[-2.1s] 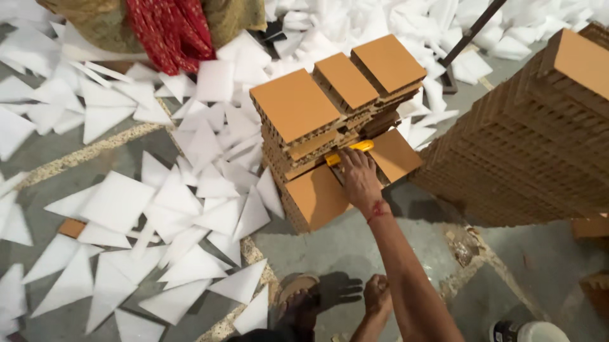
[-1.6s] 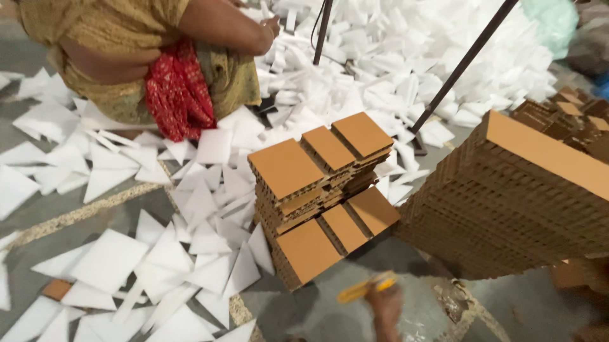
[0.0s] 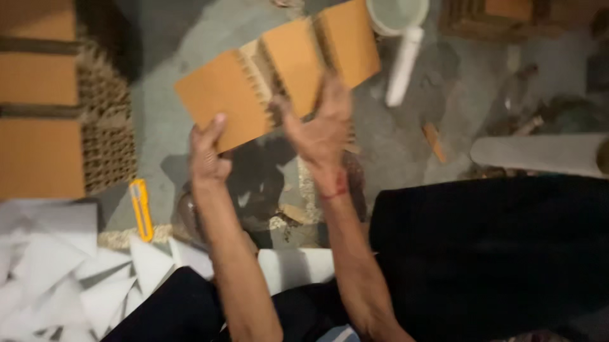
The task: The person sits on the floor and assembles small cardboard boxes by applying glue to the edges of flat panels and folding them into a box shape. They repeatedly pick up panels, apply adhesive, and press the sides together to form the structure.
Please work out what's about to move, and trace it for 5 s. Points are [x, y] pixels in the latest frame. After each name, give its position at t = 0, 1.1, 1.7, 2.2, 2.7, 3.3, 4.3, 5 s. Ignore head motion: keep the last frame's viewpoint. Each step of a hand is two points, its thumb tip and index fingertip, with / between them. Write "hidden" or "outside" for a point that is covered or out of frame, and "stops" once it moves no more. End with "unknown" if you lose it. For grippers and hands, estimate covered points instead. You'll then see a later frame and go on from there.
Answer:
three-section honeycomb cardboard panel: [290, 68] [293, 105] [294, 99] [301, 91] [297, 99] [300, 99] [294, 103] [303, 114]
white foam glue applicator strip: [404, 66] outside [455, 24] [379, 75] [344, 81] [339, 97] [334, 85] [331, 61]
left hand: [219, 119]/[219, 109] [239, 111]/[232, 110] [239, 106]/[238, 110] [245, 95]/[235, 112] [251, 103]/[231, 125] [253, 105]/[249, 111] [248, 109]/[249, 112] [260, 109]/[256, 110]
right hand: [279, 101]/[324, 74] outside [478, 10]/[463, 18] [377, 74]/[378, 68] [325, 83]/[330, 79] [329, 105]/[338, 90] [325, 95]/[330, 86] [316, 65]/[323, 64]

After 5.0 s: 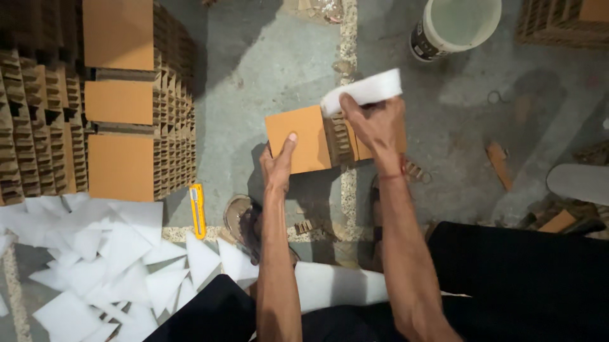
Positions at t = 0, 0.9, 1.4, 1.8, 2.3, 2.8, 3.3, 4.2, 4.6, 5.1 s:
three-section honeycomb cardboard panel: [339, 136] [340, 126] [332, 134] [331, 130] [326, 124] [326, 132] [327, 129] [317, 131] [323, 122] [320, 130]
white foam glue applicator strip: [362, 92] [394, 123] [379, 116] [359, 139] [606, 45] [496, 3] [535, 49] [373, 85] [389, 125] [378, 82]
left hand: [292, 136]/[290, 134] [285, 138]/[282, 137] [284, 140]/[280, 139] [281, 137]/[276, 138] [337, 146]/[311, 94] [342, 157]/[329, 109] [344, 153]/[332, 93] [335, 163]/[322, 95] [340, 157]/[323, 95] [335, 162]/[323, 95]
right hand: [344, 98]/[355, 92] [372, 141]/[380, 128] [363, 130]/[370, 118] [346, 150]/[356, 133] [564, 35]/[600, 30] [475, 13]/[493, 3] [534, 44]/[532, 48] [356, 90]/[364, 86] [377, 134]/[385, 120] [363, 86]/[371, 83]

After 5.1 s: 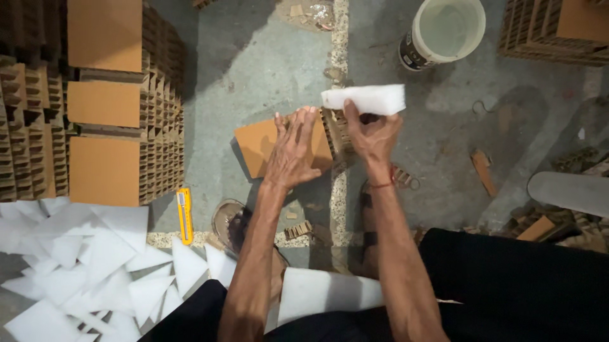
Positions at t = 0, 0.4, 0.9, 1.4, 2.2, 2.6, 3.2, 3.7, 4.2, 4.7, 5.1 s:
three-section honeycomb cardboard panel: [306, 143] [311, 131] [310, 132] [304, 137] [310, 137] [306, 129] [305, 132] [302, 127] [300, 126] [298, 155] [324, 126]
white foam glue applicator strip: [364, 99] [387, 119] [382, 136] [370, 146] [402, 119] [394, 138] [378, 141] [467, 143] [470, 134] [375, 107] [490, 120]
left hand: [321, 174]/[310, 108] [325, 169]/[308, 104] [332, 167]/[306, 110] [335, 167]/[306, 115] [334, 164]/[302, 110] [332, 161]/[296, 103] [325, 166]/[298, 101] [309, 165]/[291, 74] [305, 172]/[272, 53] [304, 213]/[239, 90] [322, 179]/[303, 102]
right hand: [349, 101]/[357, 99] [371, 131]/[378, 122] [369, 143]/[377, 134] [354, 150]/[363, 143] [380, 135]/[398, 115] [371, 155]/[383, 139] [356, 151]/[364, 138] [433, 139]/[453, 133] [450, 129]/[444, 125] [361, 105]/[358, 96] [474, 110]/[484, 93]

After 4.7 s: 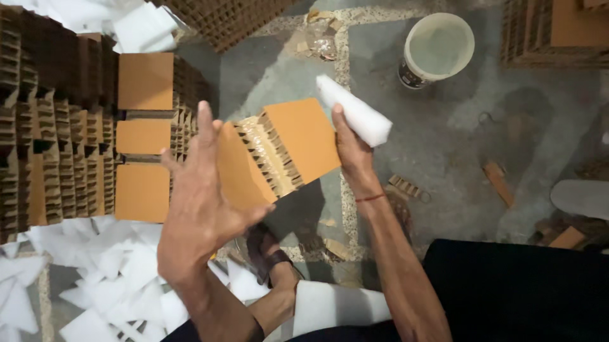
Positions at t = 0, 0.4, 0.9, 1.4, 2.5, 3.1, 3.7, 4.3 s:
three-section honeycomb cardboard panel: [271, 157] [304, 132] [261, 124] [261, 124] [321, 127] [322, 129] [309, 127] [310, 129]
white foam glue applicator strip: [354, 110] [456, 109] [455, 11] [491, 18] [350, 100] [357, 126] [305, 151] [273, 105]
left hand: [276, 208]/[201, 102] [312, 183]/[286, 113] [315, 148]/[316, 131] [303, 164]/[310, 132] [331, 166]/[332, 158] [333, 163]/[333, 154] [266, 153]/[247, 146] [274, 152]/[261, 144]
right hand: [338, 109]/[339, 103] [438, 101]/[450, 84] [437, 31]/[456, 16] [473, 33]/[481, 32] [338, 101]/[344, 100] [347, 134]/[357, 130] [293, 156]/[302, 150] [266, 116]/[278, 117]

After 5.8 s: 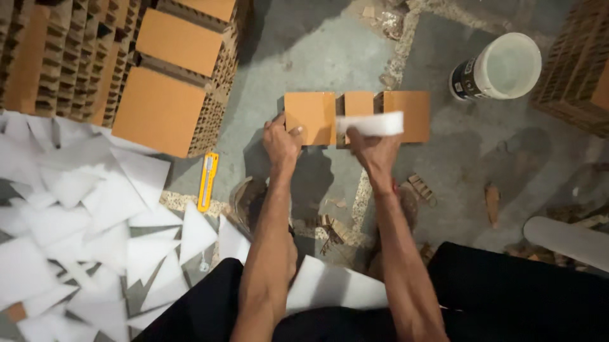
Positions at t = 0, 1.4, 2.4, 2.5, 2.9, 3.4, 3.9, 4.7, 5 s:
three-section honeycomb cardboard panel: [358, 114] [365, 105] [374, 89] [374, 87] [375, 88] [378, 87] [374, 86] [369, 89] [368, 89]
white foam glue applicator strip: [371, 124] [499, 118] stops
left hand: [300, 132]/[290, 120] [300, 120]/[280, 106] [352, 114]/[332, 89] [352, 112]/[333, 87] [351, 114]/[332, 90] [349, 112]/[327, 85] [348, 111]/[330, 88] [348, 115]/[330, 91] [346, 115]/[328, 91]
right hand: [350, 131]/[352, 133] [406, 116]/[434, 105] [374, 109]/[386, 95] [374, 109]/[385, 99] [375, 107]/[388, 88] [373, 106]/[385, 100] [370, 109]/[381, 100] [371, 112]/[382, 106] [372, 113]/[382, 110]

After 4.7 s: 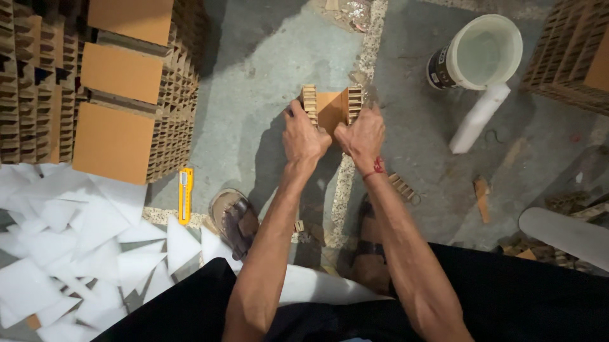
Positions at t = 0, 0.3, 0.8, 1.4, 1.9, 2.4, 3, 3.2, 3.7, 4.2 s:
three-section honeycomb cardboard panel: [331, 107] [331, 107] [330, 108] [339, 98] [341, 130] stops
thin rubber band: [414, 199] [414, 199] [414, 199] hidden hidden [430, 192] [426, 188] [387, 177] [323, 153] [338, 164]
left hand: [321, 129]/[300, 106] [320, 129]/[298, 106] [319, 129]/[297, 105] [325, 130]/[303, 106] [327, 182]/[300, 160] [390, 208]/[393, 199] [425, 190]/[419, 182] [365, 173]/[373, 171] [278, 159]/[269, 91] [307, 168]/[301, 110]
right hand: [346, 122]/[358, 115] [348, 123]/[359, 118] [347, 123]/[357, 121] [348, 131]/[360, 117] [422, 174]/[426, 166] [434, 196]/[439, 199] [430, 191]/[431, 186] [438, 183]/[437, 173] [368, 154]/[387, 83] [364, 167]/[371, 94]

